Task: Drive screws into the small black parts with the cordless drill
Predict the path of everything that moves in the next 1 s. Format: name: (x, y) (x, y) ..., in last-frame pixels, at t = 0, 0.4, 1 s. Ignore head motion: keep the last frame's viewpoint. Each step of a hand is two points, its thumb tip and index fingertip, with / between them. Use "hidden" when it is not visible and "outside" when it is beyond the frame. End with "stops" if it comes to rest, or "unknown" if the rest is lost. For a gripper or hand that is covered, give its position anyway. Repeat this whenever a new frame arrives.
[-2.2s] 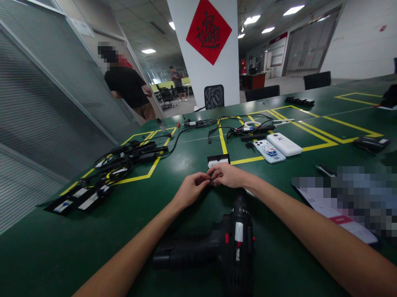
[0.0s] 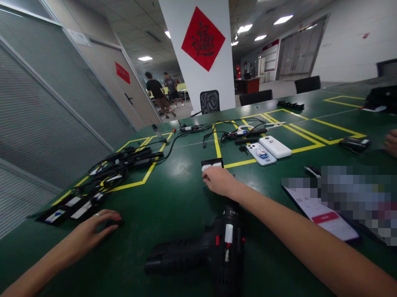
left hand: (117, 225)/(123, 219) (136, 213)/(138, 213) (204, 180)/(205, 185)

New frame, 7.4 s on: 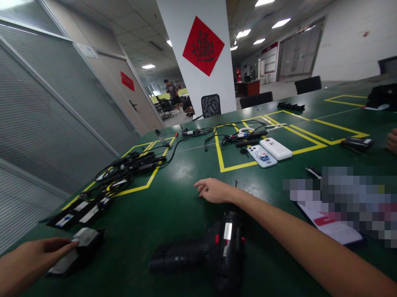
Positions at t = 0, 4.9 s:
right hand: (205, 194)/(193, 188) (183, 271)/(177, 245)

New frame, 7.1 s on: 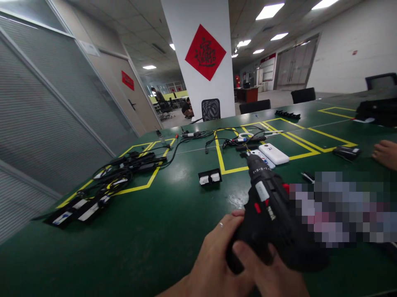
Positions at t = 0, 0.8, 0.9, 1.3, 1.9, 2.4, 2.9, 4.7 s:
black cordless drill: (270, 219) (261, 177) (261, 179) (256, 189) (254, 199) (255, 200) (251, 205) hidden
left hand: (257, 265)/(255, 224) (214, 176)/(215, 172) (214, 174)/(215, 171) (213, 175)/(213, 172) stops
right hand: (236, 255)/(230, 227) (249, 183)/(245, 184) (248, 186)/(243, 186) (245, 198)/(242, 203) (244, 208)/(241, 196) (245, 211)/(239, 199) (240, 215)/(236, 196) unknown

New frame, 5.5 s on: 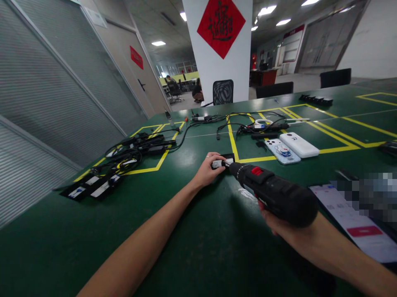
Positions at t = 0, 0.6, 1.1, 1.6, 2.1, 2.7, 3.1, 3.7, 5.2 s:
right hand: (266, 212)/(260, 201) (262, 211)/(263, 220) (263, 210)/(267, 223) (263, 209)/(263, 220) (262, 208)/(264, 219) (262, 211)/(263, 216) (261, 211)/(261, 212) (262, 210)/(261, 213) (256, 210)/(255, 201)

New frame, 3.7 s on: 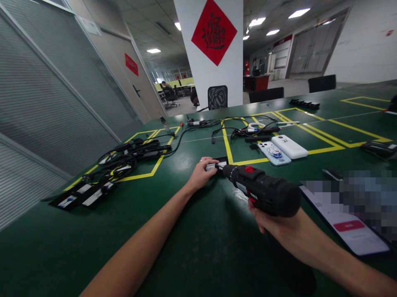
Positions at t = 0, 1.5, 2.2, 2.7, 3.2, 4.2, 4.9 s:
black cordless drill: (264, 196) (260, 197) stops
right hand: (252, 210)/(252, 213) (247, 210)/(246, 202) (249, 218)/(249, 222) (244, 218)/(240, 210) unknown

